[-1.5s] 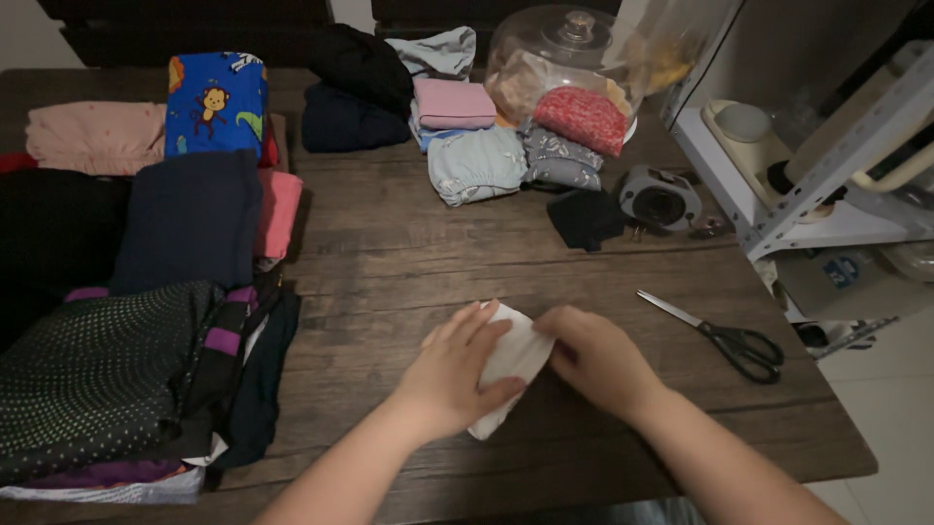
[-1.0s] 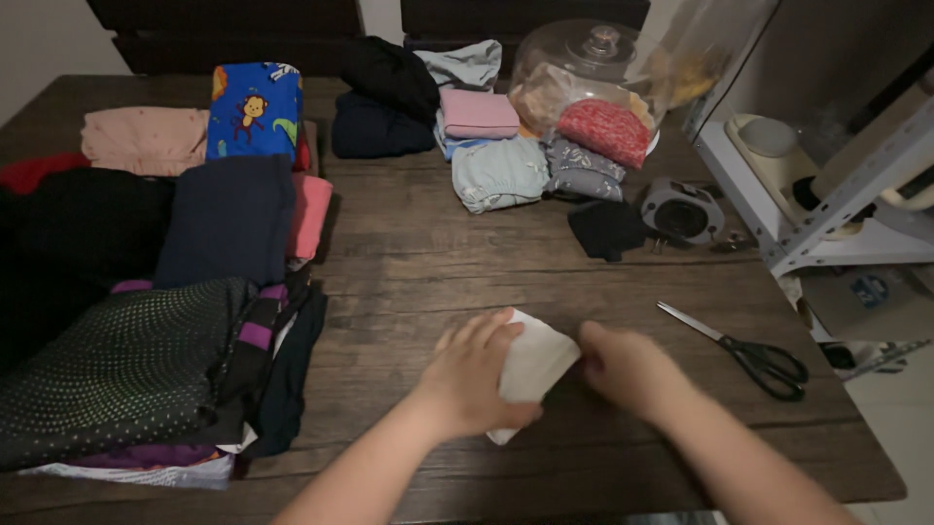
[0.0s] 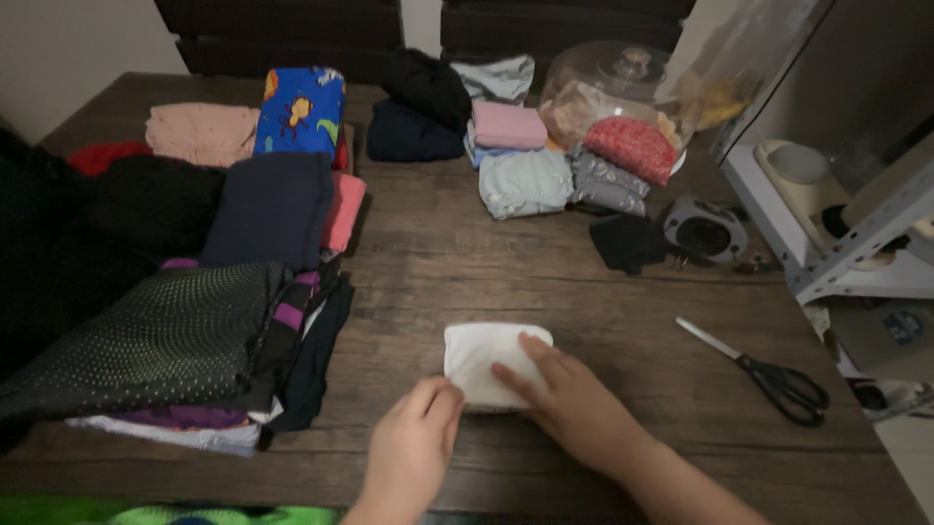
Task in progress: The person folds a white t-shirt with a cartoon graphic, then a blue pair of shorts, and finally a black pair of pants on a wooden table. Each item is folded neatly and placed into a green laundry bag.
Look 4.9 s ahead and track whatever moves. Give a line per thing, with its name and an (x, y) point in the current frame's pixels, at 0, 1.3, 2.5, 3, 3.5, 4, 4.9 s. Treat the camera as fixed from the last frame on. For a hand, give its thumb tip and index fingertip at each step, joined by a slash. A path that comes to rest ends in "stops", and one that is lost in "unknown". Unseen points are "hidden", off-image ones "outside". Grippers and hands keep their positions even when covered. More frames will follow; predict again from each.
small white garment: (496, 365) (525, 396) (567, 60) (511, 96) (525, 99) stops
left hand: (458, 408)/(461, 400) (493, 404)/(512, 373) (472, 375)/(449, 321) unknown
right hand: (527, 407)/(495, 367) (517, 415)/(529, 377) (577, 105)/(569, 39) (511, 92)/(513, 88) (474, 141)/(487, 132) (242, 469)/(217, 462) outside

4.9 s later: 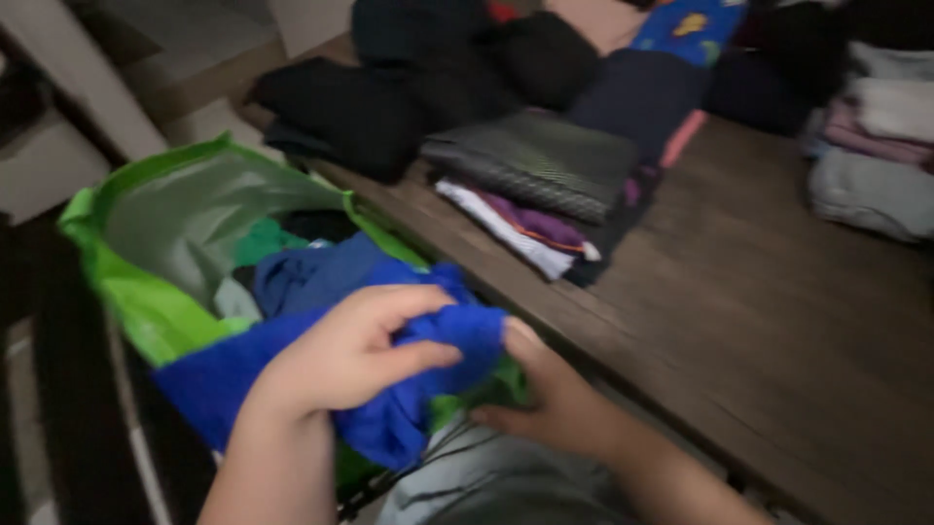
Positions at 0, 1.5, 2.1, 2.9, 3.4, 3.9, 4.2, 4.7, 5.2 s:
royal blue shorts: (365, 372) (781, 457) (766, 447) (836, 420) (847, 427) (862, 429) (825, 430) (820, 437) (801, 428)
left hand: (460, 352)/(462, 333) (755, 389)/(713, 376) (765, 355)/(784, 335) (820, 335)/(822, 330) (842, 348)/(860, 313) (845, 351)/(926, 312) (849, 365)/(889, 305) (843, 357)/(866, 359) (780, 310)/(791, 315)
right hand: (471, 416)/(469, 326) (823, 382)/(841, 356) (799, 358)/(805, 352) (886, 352)/(861, 347) (835, 352)/(834, 343) (849, 358)/(851, 351) (837, 361)/(854, 360) (845, 371)/(849, 369) (855, 373)/(850, 370)

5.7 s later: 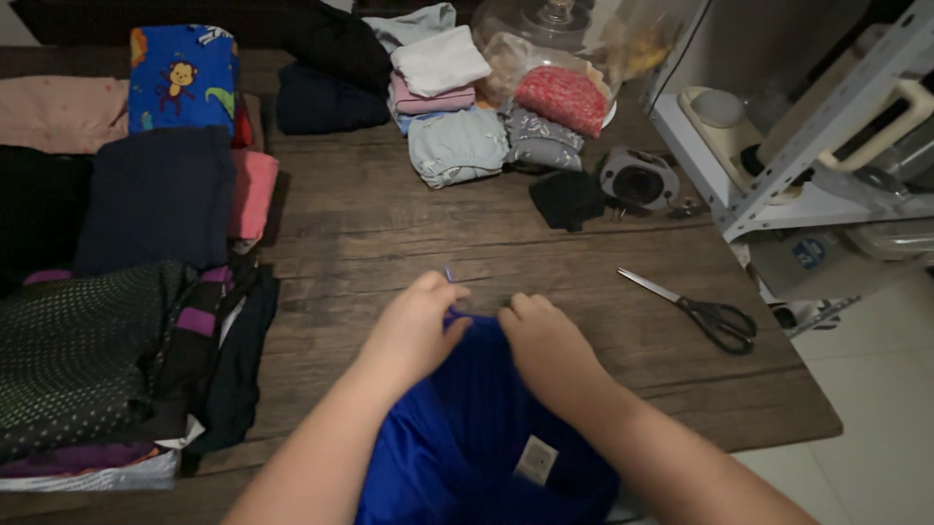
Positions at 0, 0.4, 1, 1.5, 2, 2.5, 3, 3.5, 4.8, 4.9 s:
royal blue shorts: (482, 433) (482, 434) (487, 430) (487, 433) (484, 435) (480, 446) (483, 454) (485, 440) stops
left hand: (459, 323)/(467, 296) (462, 316)/(454, 320) (490, 331)/(497, 309) (501, 338)/(502, 330) (491, 342)/(490, 342) (488, 343)/(491, 342) (495, 342)/(489, 338) (470, 325)/(460, 328) (494, 335)/(498, 329) (490, 336)/(497, 330)
right hand: (516, 334)/(505, 323) (519, 332)/(514, 331) (513, 305)/(506, 308) (531, 311)/(519, 304) (564, 343)/(561, 344) (524, 360)/(516, 358) (492, 357)/(516, 358) (515, 338)/(516, 343) (516, 310)/(519, 297) (507, 312)/(513, 299)

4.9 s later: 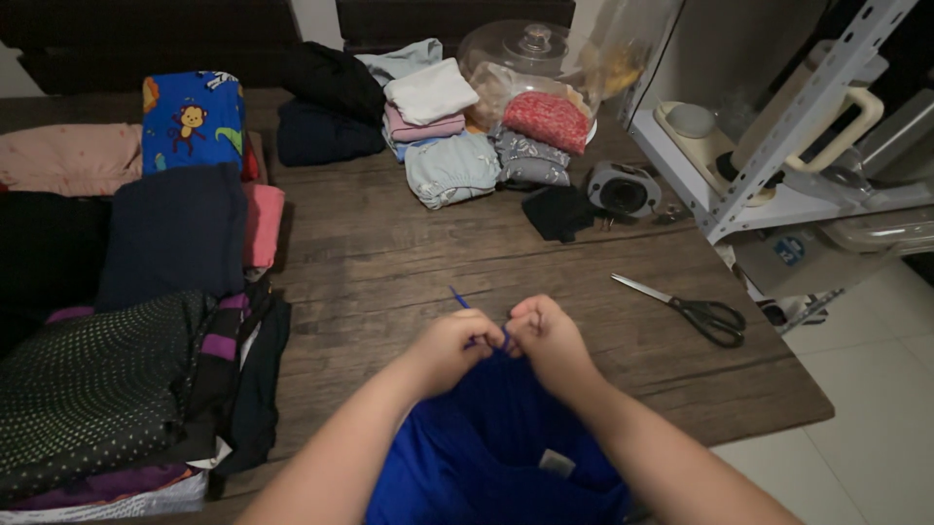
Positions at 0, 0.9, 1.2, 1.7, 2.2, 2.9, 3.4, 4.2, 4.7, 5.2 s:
left hand: (494, 351)/(500, 344) (488, 353)/(484, 327) (480, 358)/(473, 348) (480, 353)/(478, 360) (488, 351)/(491, 346) (489, 350)/(489, 328) (491, 353)/(491, 350) (497, 354)/(488, 349) (487, 348)/(489, 335) (477, 356)/(486, 356)
right hand: (509, 327)/(514, 314) (492, 350)/(496, 344) (486, 361)/(488, 350) (497, 355)/(496, 348) (498, 343)/(504, 331) (494, 354)/(493, 345) (498, 345)/(498, 340) (495, 350)/(502, 341) (494, 352)/(498, 346) (487, 365)/(493, 353)

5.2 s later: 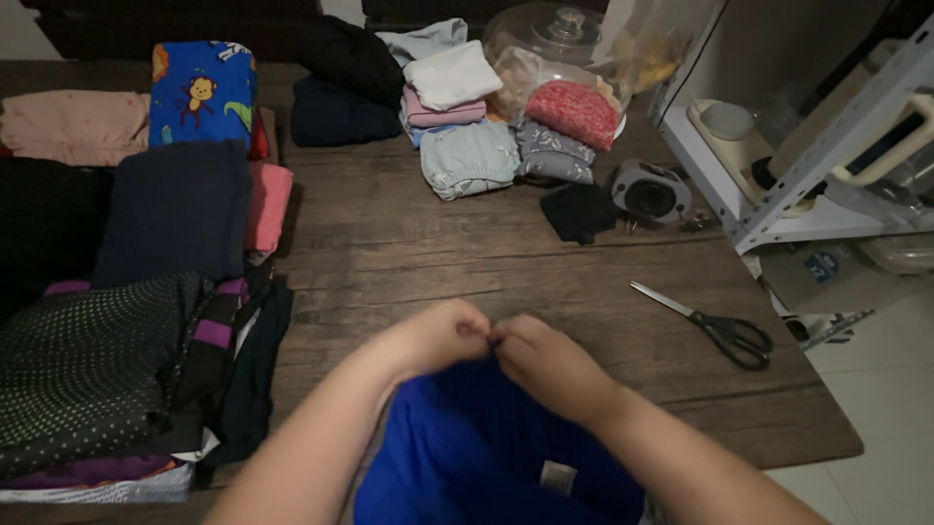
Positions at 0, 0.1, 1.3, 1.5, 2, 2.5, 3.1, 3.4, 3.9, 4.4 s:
royal blue shorts: (489, 452) (488, 449) (485, 446) (484, 446) (449, 443) (476, 474) outside outside (606, 441) outside
left hand: (485, 347)/(494, 347) (484, 341)/(491, 344) (476, 341)/(478, 330) (472, 328)/(467, 330) (470, 351)/(481, 317) (471, 393)/(513, 406) outside outside/(105, 516) outside (466, 520)/(443, 428)
right hand: (495, 359)/(502, 347) (494, 359)/(499, 350) (503, 355)/(512, 346) (504, 355)/(511, 351) (497, 408)/(493, 364) outside/(494, 520) outside (786, 442)/(893, 447) (668, 273)/(706, 207) (609, 376)/(659, 349)

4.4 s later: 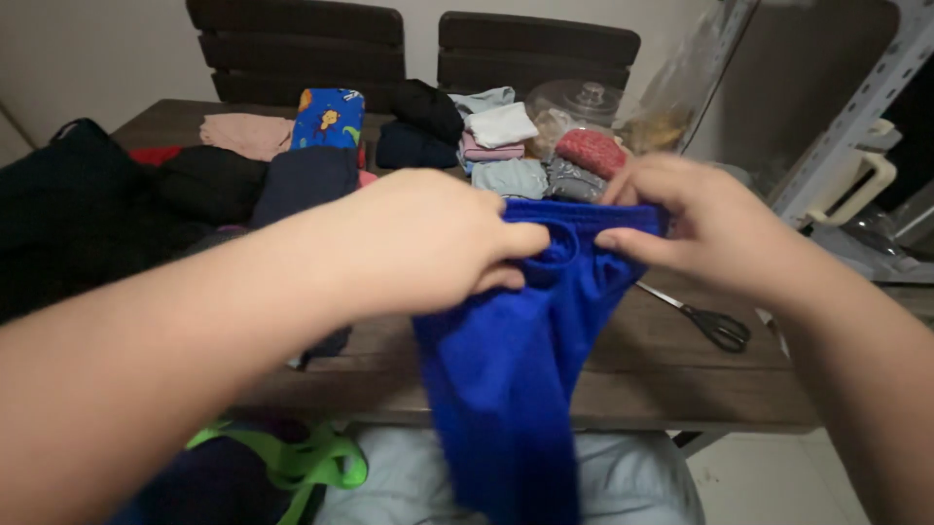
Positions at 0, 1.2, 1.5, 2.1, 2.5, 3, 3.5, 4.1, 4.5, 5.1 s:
royal blue shorts: (514, 335) (516, 291) (522, 289) (510, 311) (493, 321) (499, 327) (509, 326) (475, 347) (471, 346) (467, 340)
left hand: (524, 285)/(515, 250) (511, 228)/(483, 188) (493, 239)/(480, 142) (516, 261)/(481, 225) (506, 285)/(500, 222) (508, 287)/(504, 252) (431, 250)/(444, 257) (452, 234)/(499, 236) (447, 259)/(500, 242) (465, 248)/(529, 201)
right hand: (601, 240)/(629, 231) (596, 177)/(625, 142) (619, 169)/(658, 157) (566, 197)/(604, 206) (559, 216)/(593, 184) (553, 218)/(587, 198) (584, 234)/(578, 211) (572, 325)/(545, 305) (519, 296)/(563, 274) (512, 246)/(508, 227)

